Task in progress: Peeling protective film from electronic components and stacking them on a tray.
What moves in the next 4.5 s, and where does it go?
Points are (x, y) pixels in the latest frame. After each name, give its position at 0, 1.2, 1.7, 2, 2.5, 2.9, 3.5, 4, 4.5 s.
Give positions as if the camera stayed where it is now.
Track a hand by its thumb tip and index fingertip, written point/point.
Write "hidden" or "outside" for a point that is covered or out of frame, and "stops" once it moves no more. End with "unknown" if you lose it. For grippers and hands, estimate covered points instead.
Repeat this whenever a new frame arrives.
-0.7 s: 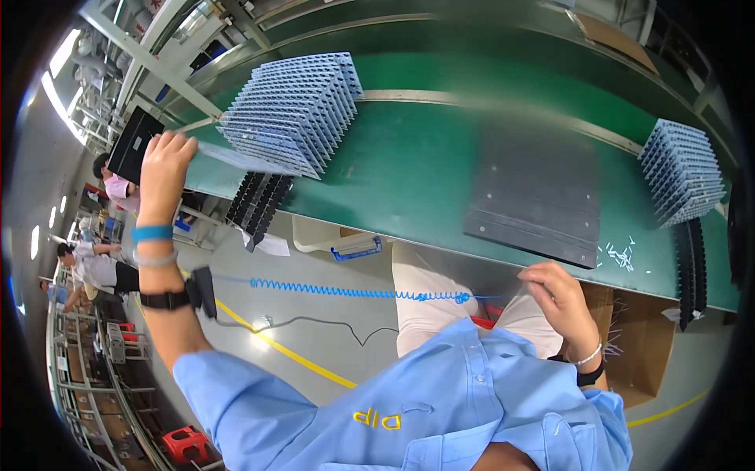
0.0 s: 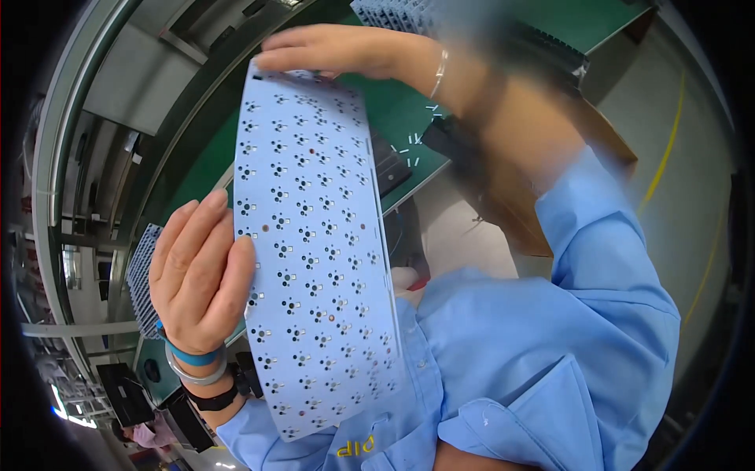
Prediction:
light blue keyboard circuit board: (309, 235) (316, 177) (315, 173) (323, 182) (312, 169) (312, 169) (310, 174) (239, 167) (179, 214)
thin breakaway circuit board edge strip: (385, 241) hidden hidden hidden (333, 198) (333, 196) (328, 204) (334, 202) (367, 163)
left hand: (235, 248)/(241, 236) (262, 252)/(259, 252) (263, 246)/(261, 250) (267, 245)/(263, 253) (270, 233)/(267, 232) (248, 235)/(247, 231) (252, 229)/(253, 230) (213, 247)/(214, 238) (203, 307)/(198, 298)
right hand: (266, 83)/(267, 57) (396, 129)/(388, 121) (405, 125)/(398, 121) (409, 127)/(409, 124) (392, 120)/(396, 120) (393, 129)/(399, 128) (375, 138)/(382, 134) (370, 129)/(369, 126) (289, 217)/(287, 215)

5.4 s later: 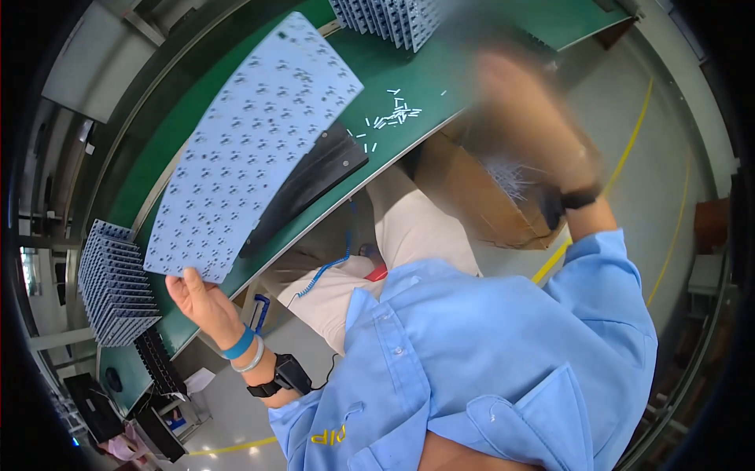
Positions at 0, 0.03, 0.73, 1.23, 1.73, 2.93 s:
light blue keyboard circuit board: (242, 147) (245, 151) (268, 171) (272, 178) (270, 178) (144, 206)
left hand: (180, 274)/(173, 262) (183, 275)/(177, 263) (204, 251)/(203, 252) (212, 244)/(211, 249) (219, 238)/(215, 245) (146, 314)/(144, 306)
right hand: (480, 85)/(478, 63) (462, 80)/(458, 56) (362, 100)/(355, 84) (381, 103)/(378, 91) (388, 98)/(383, 86) (244, 192)/(247, 181)

